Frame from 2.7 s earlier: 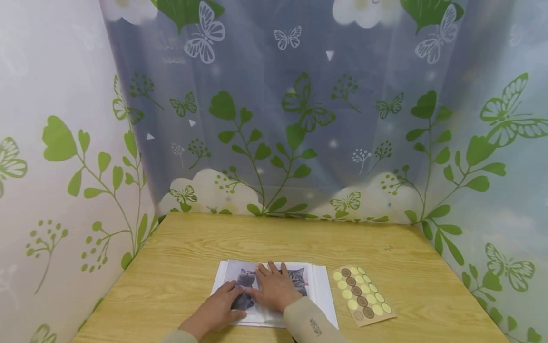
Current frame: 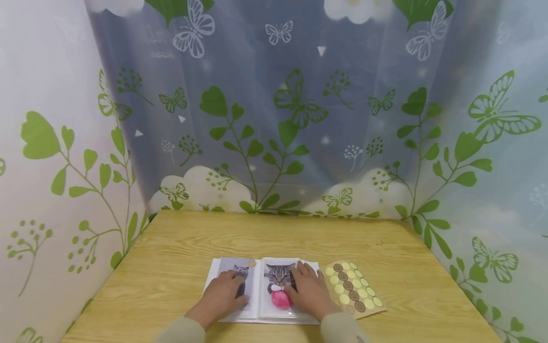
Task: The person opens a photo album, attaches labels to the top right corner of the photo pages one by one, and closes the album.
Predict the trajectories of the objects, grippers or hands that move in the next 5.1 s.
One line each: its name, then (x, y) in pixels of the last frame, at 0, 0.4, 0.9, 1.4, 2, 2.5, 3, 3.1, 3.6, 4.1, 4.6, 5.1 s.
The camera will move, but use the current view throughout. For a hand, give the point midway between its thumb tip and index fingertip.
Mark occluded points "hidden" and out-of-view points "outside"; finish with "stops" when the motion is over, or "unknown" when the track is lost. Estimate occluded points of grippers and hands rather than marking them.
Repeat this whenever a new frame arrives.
sheet of round stickers: (354, 289) (354, 289) (354, 289) (354, 289) (354, 289) (354, 289) (352, 288) (351, 288) (349, 285) (347, 281) (344, 272) (342, 268)
left hand: (248, 283) (255, 282) (275, 278) (300, 284) (326, 290) (334, 288) (332, 289) (332, 289) (336, 287) (337, 281) (336, 279) (338, 275)
right hand: (288, 271) (305, 271) (341, 274) (364, 280) (369, 280) (367, 280) (361, 285) (359, 286) (354, 277) (346, 278) (349, 267) (349, 265)

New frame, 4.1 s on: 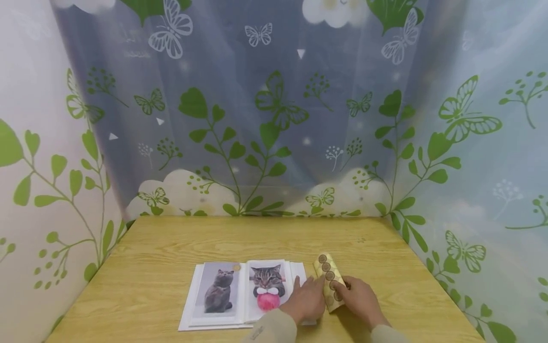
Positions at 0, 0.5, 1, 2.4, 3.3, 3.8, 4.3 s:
sheet of round stickers: (330, 280) (327, 271) (325, 267) (314, 263) (310, 258) (308, 254) (307, 253)
left hand: (321, 280) (320, 278) (322, 274) (315, 268) stops
right hand: (331, 277) (333, 266) (333, 264) (329, 266) (317, 270) stops

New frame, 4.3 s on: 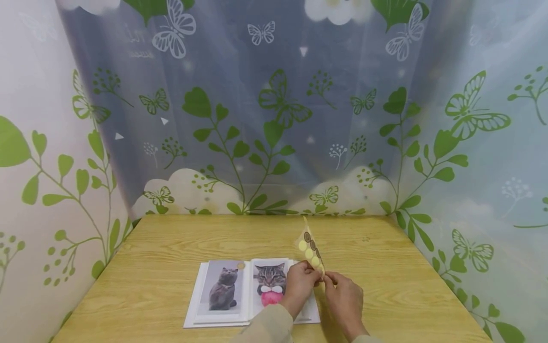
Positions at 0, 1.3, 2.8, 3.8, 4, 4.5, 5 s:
sheet of round stickers: (311, 252) (310, 252) (308, 252) (334, 283) stops
round tan label: hidden hidden (328, 274) (350, 264) (345, 265) (333, 264) (323, 265)
left hand: (319, 266) (318, 266) (315, 262) (330, 285) (328, 283) (314, 273) (296, 270)
right hand: (322, 268) (321, 269) (328, 268) (349, 258) (346, 258) (336, 259) (325, 259)

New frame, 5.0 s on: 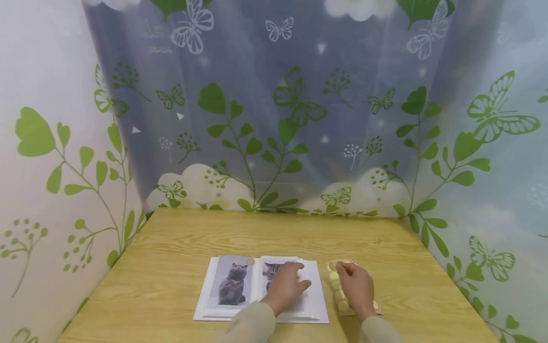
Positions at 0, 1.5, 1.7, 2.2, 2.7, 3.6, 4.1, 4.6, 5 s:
round tan label: (333, 266) (310, 262) (307, 261) (299, 258) (298, 257) (291, 261) (290, 262) hidden hidden
left hand: (305, 269) (279, 286) stops
right hand: (335, 260) (312, 256) (308, 255) (300, 252) (298, 250) (292, 256) (289, 260) (287, 264) (287, 266)

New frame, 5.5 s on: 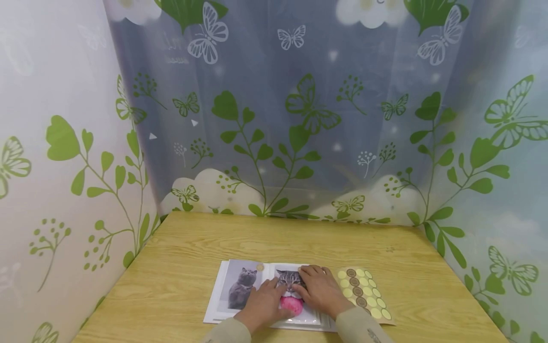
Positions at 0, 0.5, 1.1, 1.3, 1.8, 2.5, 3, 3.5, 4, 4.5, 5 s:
right hand: (295, 272) (295, 272) (295, 273) (295, 273) (295, 272) (293, 272) (294, 273) (298, 275) (299, 273) (301, 273) (311, 272)

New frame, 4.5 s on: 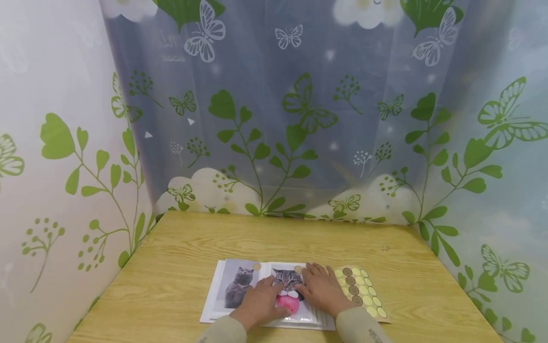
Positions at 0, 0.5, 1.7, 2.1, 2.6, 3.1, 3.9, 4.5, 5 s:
left hand: (287, 291) (282, 288) (234, 271) (224, 274) (222, 275) (222, 277) (223, 274) (221, 272) (218, 270)
right hand: (297, 272) (307, 271) (323, 275) (319, 276) (317, 281) stops

